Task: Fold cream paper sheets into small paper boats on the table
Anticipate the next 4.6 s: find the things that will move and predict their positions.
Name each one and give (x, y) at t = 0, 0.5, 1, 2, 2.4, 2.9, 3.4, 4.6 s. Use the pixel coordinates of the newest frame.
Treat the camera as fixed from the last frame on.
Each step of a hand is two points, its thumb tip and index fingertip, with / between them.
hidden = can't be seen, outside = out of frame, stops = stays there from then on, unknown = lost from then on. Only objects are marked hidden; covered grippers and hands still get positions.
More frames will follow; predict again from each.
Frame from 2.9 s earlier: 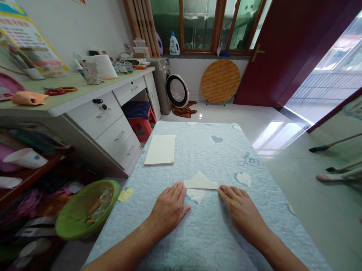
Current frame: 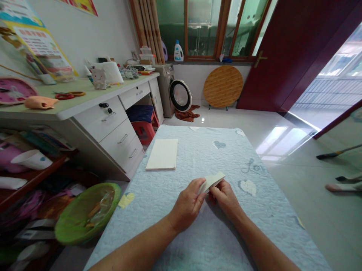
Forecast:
folded cream paper: (212, 181) (207, 186) (210, 191) (210, 192) (210, 197) (212, 199) (206, 197) (201, 194)
left hand: (204, 194)/(207, 181) (201, 201)/(198, 171) (205, 206)/(201, 173) (202, 202)/(203, 174) (201, 179)/(207, 189) (206, 183)/(204, 195) (202, 183)/(200, 193) (192, 193)/(198, 191)
right hand: (209, 188)/(210, 189) (206, 190)/(205, 189) (205, 188)/(204, 188) (211, 190)/(207, 187) (206, 190)/(203, 190) (208, 191)/(205, 193) (208, 193)/(206, 194) (211, 196)/(206, 195)

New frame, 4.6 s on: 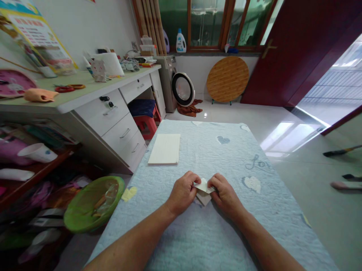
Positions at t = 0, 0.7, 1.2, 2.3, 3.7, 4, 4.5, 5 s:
folded cream paper: (204, 190) (207, 189) (211, 186) (206, 184) (202, 194) (201, 195) (202, 196) (204, 193)
left hand: (194, 188)/(200, 186) (204, 186)/(201, 181) (198, 196)/(210, 188) (200, 178)/(199, 186) (204, 181)/(203, 186) (204, 182)/(203, 188) (201, 184)/(201, 187) (205, 185)/(204, 188)
right hand: (214, 191)/(209, 191) (214, 186)/(216, 186) (215, 185)/(217, 182) (215, 183)/(217, 194) (206, 186)/(208, 194) (206, 191)/(207, 187) (207, 189)/(207, 191) (208, 188)/(208, 189)

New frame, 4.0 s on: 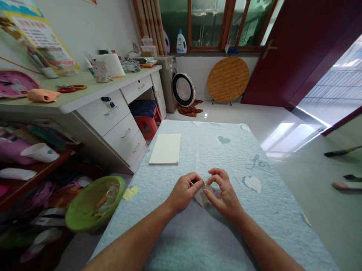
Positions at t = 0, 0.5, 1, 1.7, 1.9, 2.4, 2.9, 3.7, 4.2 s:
folded cream paper: (202, 194) (202, 195) (204, 192) (206, 193) (209, 191) (210, 194) (212, 194) (209, 188) (207, 184)
left hand: (205, 182)/(204, 187) (202, 183)/(202, 187) (205, 185)/(204, 188) (207, 188)/(204, 189) (205, 190)/(206, 193) (205, 194)/(207, 193) (203, 199)/(208, 192) (206, 192)/(209, 197) (202, 189)/(205, 195)
right hand: (207, 190)/(208, 187) (208, 188)/(208, 190) (209, 188)/(208, 189) (209, 187)/(211, 187) (217, 180)/(212, 180) (212, 186)/(210, 181) (215, 183)/(215, 180) (211, 192)/(212, 189) (214, 191)/(213, 190)

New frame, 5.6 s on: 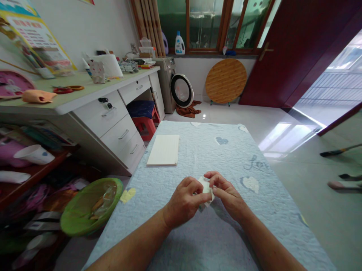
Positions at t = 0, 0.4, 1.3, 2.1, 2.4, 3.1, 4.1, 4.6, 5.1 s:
left hand: (203, 195)/(212, 198) (199, 189)/(199, 180) (205, 189)/(200, 191) (201, 190)/(197, 188) (200, 189)/(198, 191) (199, 188)/(198, 191) (206, 193)/(205, 187) (204, 188)/(200, 183) (199, 183)/(200, 184)
right hand: (212, 188)/(211, 188) (209, 190)/(205, 184) (208, 186)/(205, 191) (212, 183)/(213, 181) (211, 186)/(210, 185) (210, 183)/(211, 185) (208, 183)/(210, 188) (207, 184)/(210, 188) (211, 183)/(206, 185)

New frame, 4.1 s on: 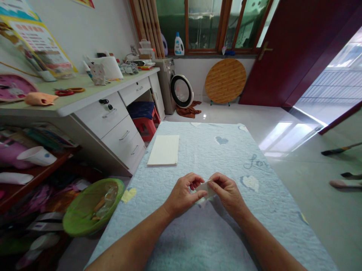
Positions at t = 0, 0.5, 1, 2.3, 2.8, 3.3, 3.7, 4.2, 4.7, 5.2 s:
folded cream paper: (206, 190) (201, 186) (201, 182) (203, 185) (201, 185) (203, 186) stops
left hand: (206, 192)/(204, 186) (204, 187)/(200, 182) (199, 182)/(199, 184) (205, 199)/(207, 198) (202, 196)/(206, 193) (203, 198)/(205, 195) (202, 198)/(205, 194) (198, 201)/(205, 186) (202, 194)/(203, 188) (196, 187)/(197, 188)
right hand: (208, 182)/(210, 187) (207, 184)/(210, 188) (211, 182)/(206, 184) (214, 191)/(201, 182) (213, 194)/(200, 178) (218, 195)/(204, 178) (222, 194)/(210, 188) (220, 191)/(214, 191) (211, 195)/(207, 188) (209, 186)/(208, 190)

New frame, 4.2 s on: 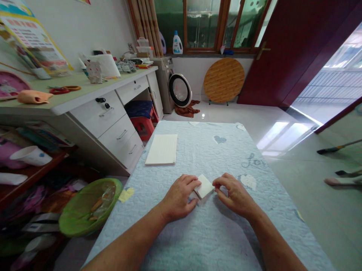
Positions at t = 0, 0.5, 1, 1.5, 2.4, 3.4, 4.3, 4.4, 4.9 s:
left hand: (196, 200)/(204, 185) (200, 192)/(201, 187) (194, 186)/(196, 187) (195, 182)/(193, 183) (201, 193)/(207, 187) (200, 200)/(208, 188) stops
right hand: (218, 190)/(213, 189) (209, 194)/(205, 187) (207, 185)/(207, 189) (210, 181)/(209, 185) (209, 181)/(212, 186) (210, 179)/(212, 185) (208, 181)/(212, 186) stops

